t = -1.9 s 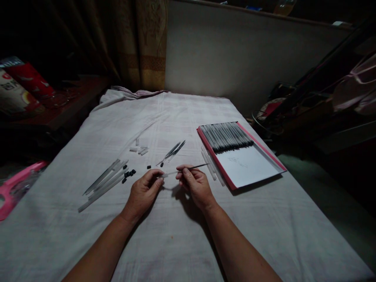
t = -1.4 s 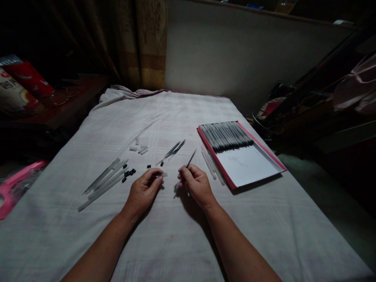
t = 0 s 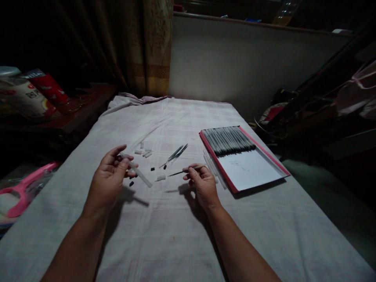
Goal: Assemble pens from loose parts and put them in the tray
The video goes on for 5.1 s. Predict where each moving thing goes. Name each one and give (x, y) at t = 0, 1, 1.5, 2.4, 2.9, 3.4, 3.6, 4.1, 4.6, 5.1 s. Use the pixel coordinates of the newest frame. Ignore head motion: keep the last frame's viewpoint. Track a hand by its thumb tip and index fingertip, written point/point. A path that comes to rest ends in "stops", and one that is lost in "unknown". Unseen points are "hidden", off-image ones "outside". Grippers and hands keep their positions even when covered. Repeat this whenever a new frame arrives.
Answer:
translucent pen barrel: (135, 170) (168, 176) (147, 165) (169, 175) (169, 176) (169, 176) (168, 178) (151, 169) (135, 166) (137, 168)
black end plug: (165, 167) (165, 167) (165, 167) (165, 167) (165, 167) (165, 167) (165, 167) (165, 167) (163, 168) (167, 180)
translucent pen cap: (161, 178) (161, 178) (161, 178) (183, 174) (183, 175) (183, 176) (183, 177) (180, 176) (179, 173) (179, 170)
left hand: (131, 160)/(128, 152) (164, 179)/(162, 178) (152, 172)/(154, 169) (162, 181)/(165, 176) (162, 182)/(166, 177) (163, 182)/(165, 179) (162, 183)/(165, 179) (151, 175)/(153, 172) (145, 166)/(142, 168) (144, 166)/(142, 169)
right hand: (188, 167)/(190, 168) (190, 168)/(187, 170) (171, 178)/(168, 172) (185, 177)/(180, 173) (186, 177)/(180, 173) (185, 178)/(179, 176) (185, 178)/(179, 176) (185, 176)/(179, 174) (165, 167)/(166, 167) (168, 181)/(165, 177)

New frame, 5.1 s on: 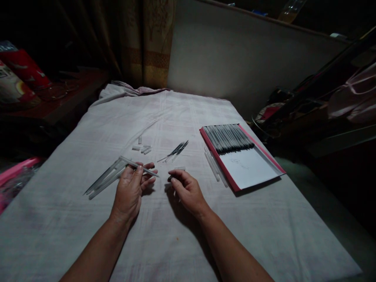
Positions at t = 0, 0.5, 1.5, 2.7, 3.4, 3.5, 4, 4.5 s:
translucent pen barrel: (139, 167) (148, 172) (168, 176) (167, 175) (168, 177) (168, 177) (166, 175) (169, 174)
black end plug: (170, 179) (172, 177) (184, 169) (185, 169) (184, 170) (184, 170) (191, 167) (187, 167)
left hand: (145, 164)/(141, 167) (153, 168)/(150, 170) (163, 182)/(165, 177) stops
right hand: (171, 180)/(166, 176) (171, 180)/(171, 177) (186, 171)/(181, 168) (184, 171)/(181, 166) (183, 171)/(182, 169) (183, 170)/(183, 169) (192, 165)/(189, 166) (188, 169)/(186, 166)

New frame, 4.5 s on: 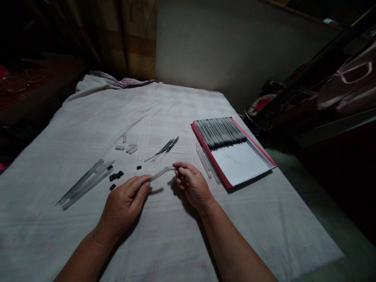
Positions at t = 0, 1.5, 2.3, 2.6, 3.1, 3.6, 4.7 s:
black end plug: (176, 168) (173, 175) stops
right hand: (176, 169)/(174, 165) (173, 175)/(172, 174) (173, 174)/(171, 173) (173, 174)/(171, 175) (172, 176)/(171, 177) (173, 174)/(172, 176) (169, 174)/(171, 174)

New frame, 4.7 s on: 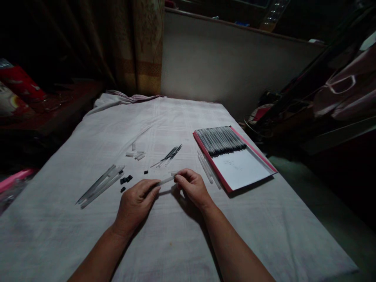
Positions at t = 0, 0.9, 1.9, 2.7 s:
translucent pen barrel: (162, 182) (187, 167) (185, 172) (176, 178)
black end plug: (175, 178) (206, 164) (204, 167) (193, 174)
translucent pen cap: (140, 157) (139, 161) (158, 177) (163, 182)
left hand: (158, 188)/(160, 184) (140, 168)/(142, 164) (157, 181)/(159, 176) (158, 185)/(162, 181)
right hand: (173, 177)/(175, 178) (194, 162)/(195, 165) (196, 163)/(194, 167) (187, 167)/(184, 173)

